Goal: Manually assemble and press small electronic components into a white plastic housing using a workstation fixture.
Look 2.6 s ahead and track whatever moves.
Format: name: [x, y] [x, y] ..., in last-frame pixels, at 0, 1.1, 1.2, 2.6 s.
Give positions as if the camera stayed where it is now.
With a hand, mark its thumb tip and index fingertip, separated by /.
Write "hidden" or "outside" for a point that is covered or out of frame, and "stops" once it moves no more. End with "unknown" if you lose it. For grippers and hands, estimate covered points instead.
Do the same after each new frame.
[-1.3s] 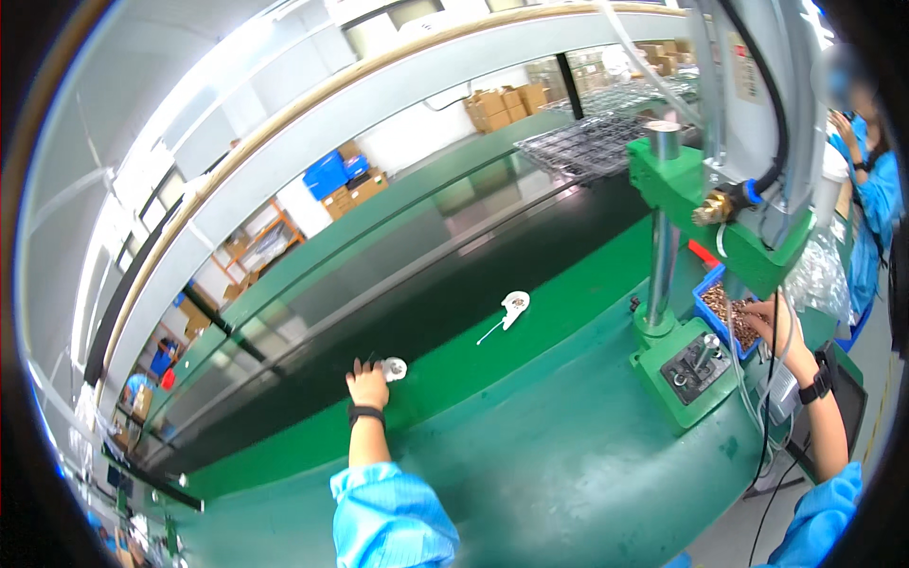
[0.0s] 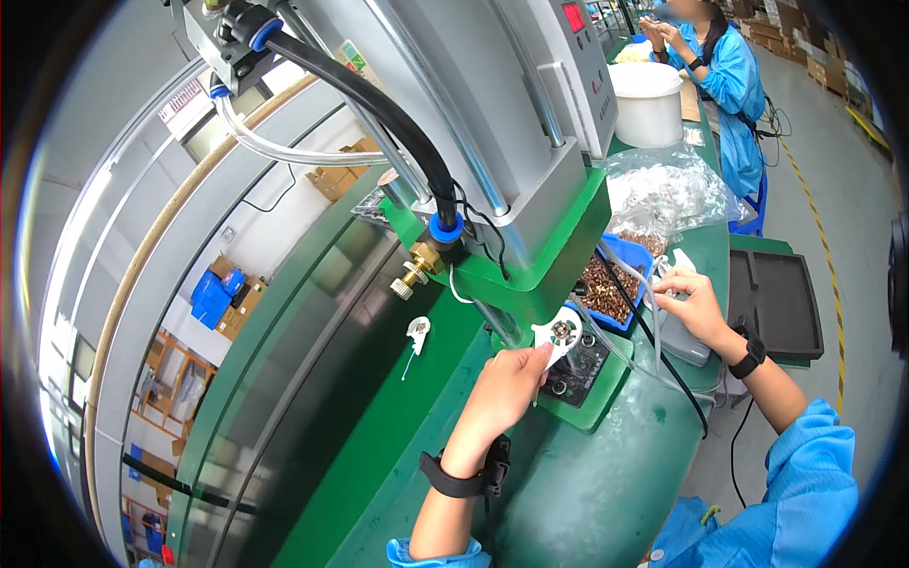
left hand: [548, 342]/[535, 386] [553, 360]/[539, 368] stops
right hand: [655, 301]/[652, 289] [655, 310]/[653, 298] [655, 310]/[654, 298] [577, 330]/[566, 321]

